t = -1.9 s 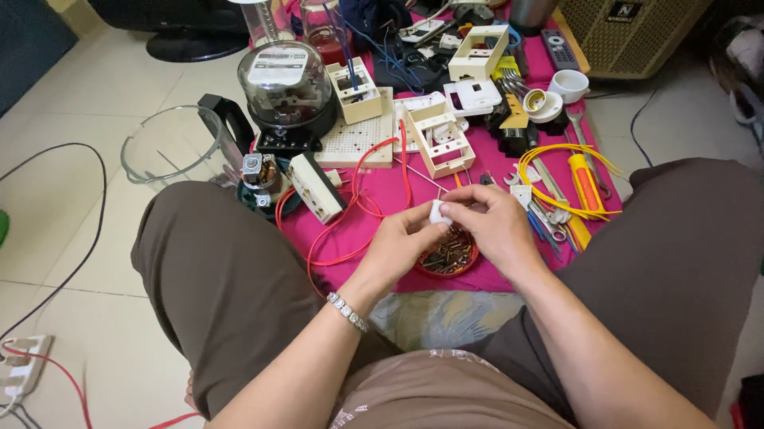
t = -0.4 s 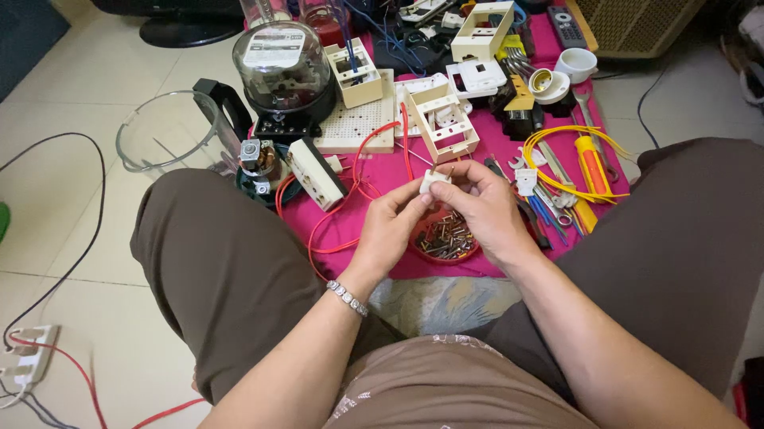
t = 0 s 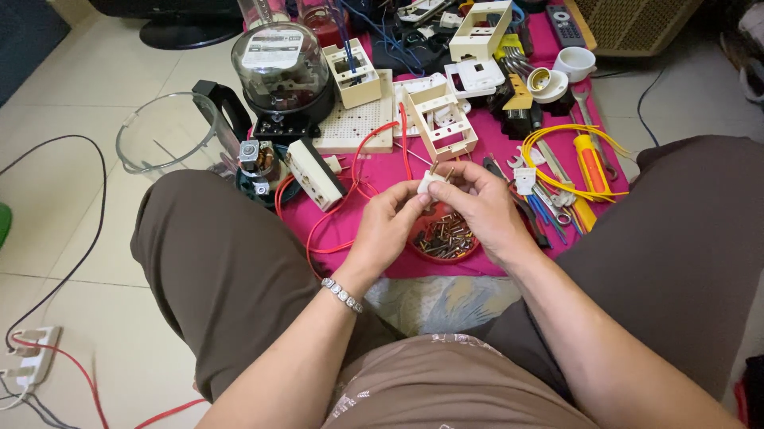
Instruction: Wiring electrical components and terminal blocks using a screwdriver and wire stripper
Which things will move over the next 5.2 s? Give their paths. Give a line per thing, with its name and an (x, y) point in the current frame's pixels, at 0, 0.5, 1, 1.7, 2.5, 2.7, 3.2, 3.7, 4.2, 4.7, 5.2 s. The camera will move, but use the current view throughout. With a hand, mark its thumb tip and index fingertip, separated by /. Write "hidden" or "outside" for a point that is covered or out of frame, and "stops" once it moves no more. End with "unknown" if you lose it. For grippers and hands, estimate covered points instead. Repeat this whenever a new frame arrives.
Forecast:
white two-pin plug: (430, 184) (441, 189) (443, 187) (431, 181) (390, 169) (391, 173) (398, 175) (400, 176) (401, 176) (418, 185) (421, 188)
left hand: (428, 198)/(436, 187) (442, 207)/(439, 194) (434, 205)/(435, 195) (427, 199)/(425, 167) (391, 184)/(388, 177) (395, 182)/(393, 180) (401, 185)/(398, 183) (403, 184)/(400, 182) (404, 185)/(401, 183) (418, 197)/(414, 193) (422, 200)/(416, 194)
right hand: (428, 188)/(434, 173) (449, 172)/(445, 175) (450, 172)/(450, 175) (447, 181)/(442, 163) (477, 218)/(460, 211) (453, 229)/(441, 222) (440, 230)/(432, 226) (436, 232)/(429, 232) (452, 215)/(448, 202) (456, 193)/(436, 184) (440, 192)/(441, 184)

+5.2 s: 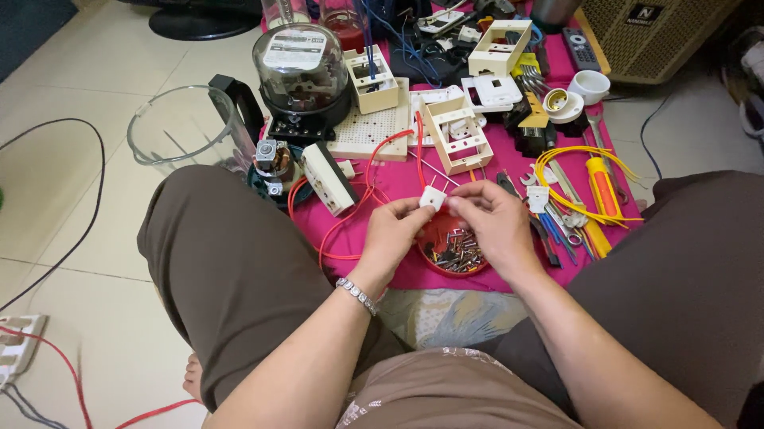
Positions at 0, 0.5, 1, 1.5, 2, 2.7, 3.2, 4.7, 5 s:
white two-pin plug: (432, 199) (435, 198) (439, 203) (426, 192) (392, 165) (402, 173) (403, 173) (412, 177) (413, 177)
long red-handled screwdriver: (451, 180) (451, 180) (451, 180) (451, 180) (482, 203) (494, 234) (489, 233) (482, 244) (486, 249)
left hand: (434, 210)/(426, 204) (438, 217)/(430, 205) (442, 222)/(436, 206) (426, 204)/(421, 196) (398, 179)/(388, 165) (406, 187)/(397, 173) (408, 189)/(398, 175) (410, 193)/(405, 174) (410, 193)/(407, 175)
right hand: (452, 204)/(453, 196) (443, 218)/(442, 208) (443, 209)/(466, 194) (505, 206)/(507, 199) (503, 221)/(504, 204) (504, 260)/(505, 242) (501, 258)/(503, 243) (494, 268)/(499, 261) (507, 260)/(497, 270)

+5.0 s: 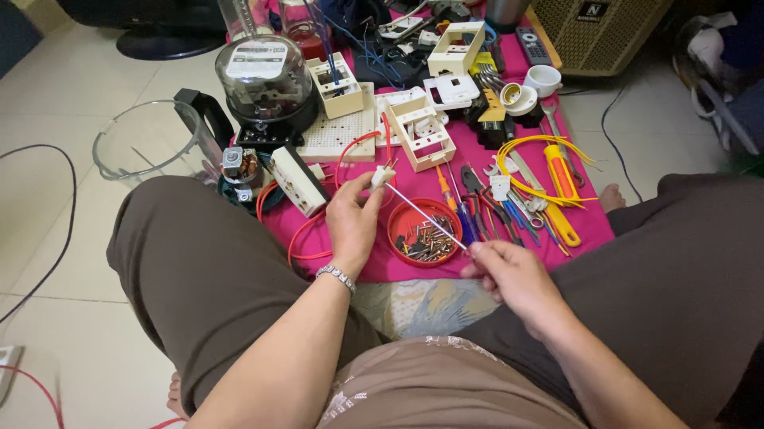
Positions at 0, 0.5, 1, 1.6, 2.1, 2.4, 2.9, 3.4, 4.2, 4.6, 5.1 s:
long red-handled screwdriver: (451, 237) (463, 235) (451, 236) (444, 227) (443, 220) (439, 220) (441, 224) (444, 229) (439, 238) (437, 240) (440, 229)
right hand: (476, 248)/(469, 259) (480, 240)/(474, 251) (475, 246)/(477, 244) (480, 243)/(480, 248) (487, 239)/(487, 246) (472, 250)/(482, 232) (487, 234)/(480, 238) (487, 239)/(479, 245) (469, 255)/(477, 237) (479, 237)/(468, 240) (481, 233)/(472, 250)

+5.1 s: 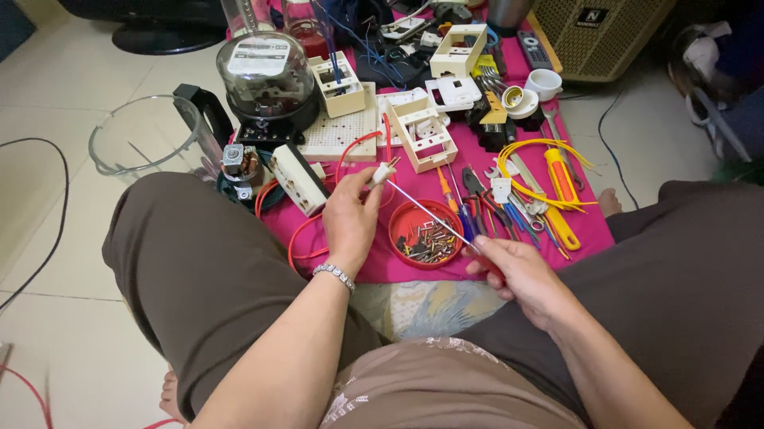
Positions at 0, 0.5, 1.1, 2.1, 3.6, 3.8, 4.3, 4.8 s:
right hand: (481, 237)/(472, 254) (479, 242)/(473, 253) (481, 241)/(473, 253) (471, 248)/(471, 240) (483, 240)/(468, 244) (475, 239)/(463, 236) (475, 248)/(458, 241) (459, 261)/(455, 242)

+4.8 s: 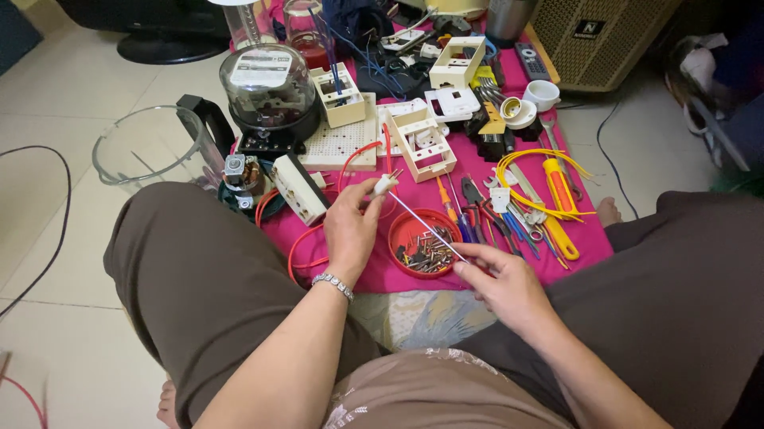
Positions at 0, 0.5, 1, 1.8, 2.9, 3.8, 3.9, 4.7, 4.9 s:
white two-pin plug: (386, 184) (387, 184) (388, 186) (387, 185) (391, 184) (408, 189) (407, 189) (385, 186) (385, 178)
long red-handled screwdriver: (448, 245) (451, 257) (451, 257) (446, 246) (457, 249) (527, 239) (521, 240) (467, 233) (455, 234)
left hand: (381, 200)/(379, 182) (381, 199)/(380, 180) (384, 202)/(382, 183) (382, 202)/(380, 181) (379, 201)/(376, 182) (382, 211)/(378, 196) (381, 210)/(379, 197) (373, 209)/(369, 195) (376, 201)/(371, 183)
right hand: (459, 269)/(454, 251) (467, 255)/(450, 252) (468, 259)/(447, 253) (463, 266)/(450, 248) (475, 263)/(447, 248) (465, 265)/(445, 242) (461, 264)/(442, 244) (449, 263)/(435, 245) (453, 266)/(441, 242)

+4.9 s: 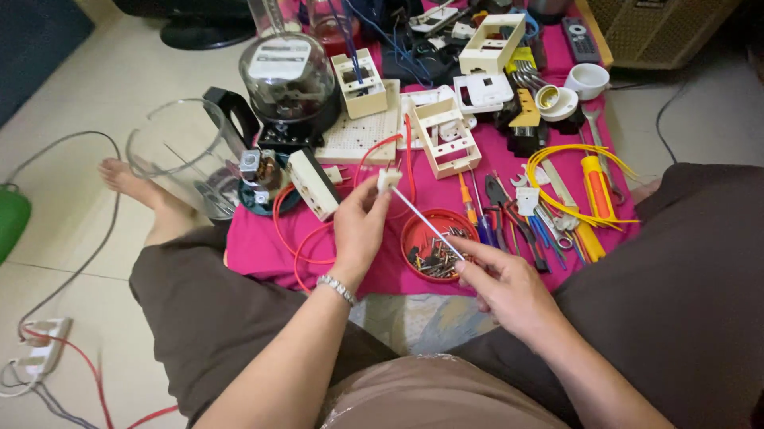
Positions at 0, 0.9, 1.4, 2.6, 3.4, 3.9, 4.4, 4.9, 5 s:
white two-pin plug: (389, 180) (321, 166) (402, 180) (447, 203) (447, 203) (447, 203) (447, 203) hidden hidden
long red-handled screwdriver: (452, 249) (493, 229) (516, 229) (526, 182) (541, 214) stops
red wire pair: (356, 179) (356, 179) (346, 209) (365, 210) (438, 199) (420, 197) (407, 190) (407, 202) (415, 208)
left hand: (390, 198)/(385, 178) (339, 163)/(332, 159) (402, 198)/(385, 166) (361, 225)/(353, 214) (434, 211)/(438, 196) (411, 206)/(416, 195) (391, 196)/(396, 192) (391, 214)/(395, 203) (410, 223)/(411, 208)
right hand: (465, 271)/(455, 244) (484, 240)/(483, 230) (506, 238)/(515, 215) (502, 202)/(499, 189) (469, 170)/(461, 167) (458, 177)/(447, 173) (444, 187)/(444, 183) (437, 197)/(435, 194) (431, 203)/(429, 200)

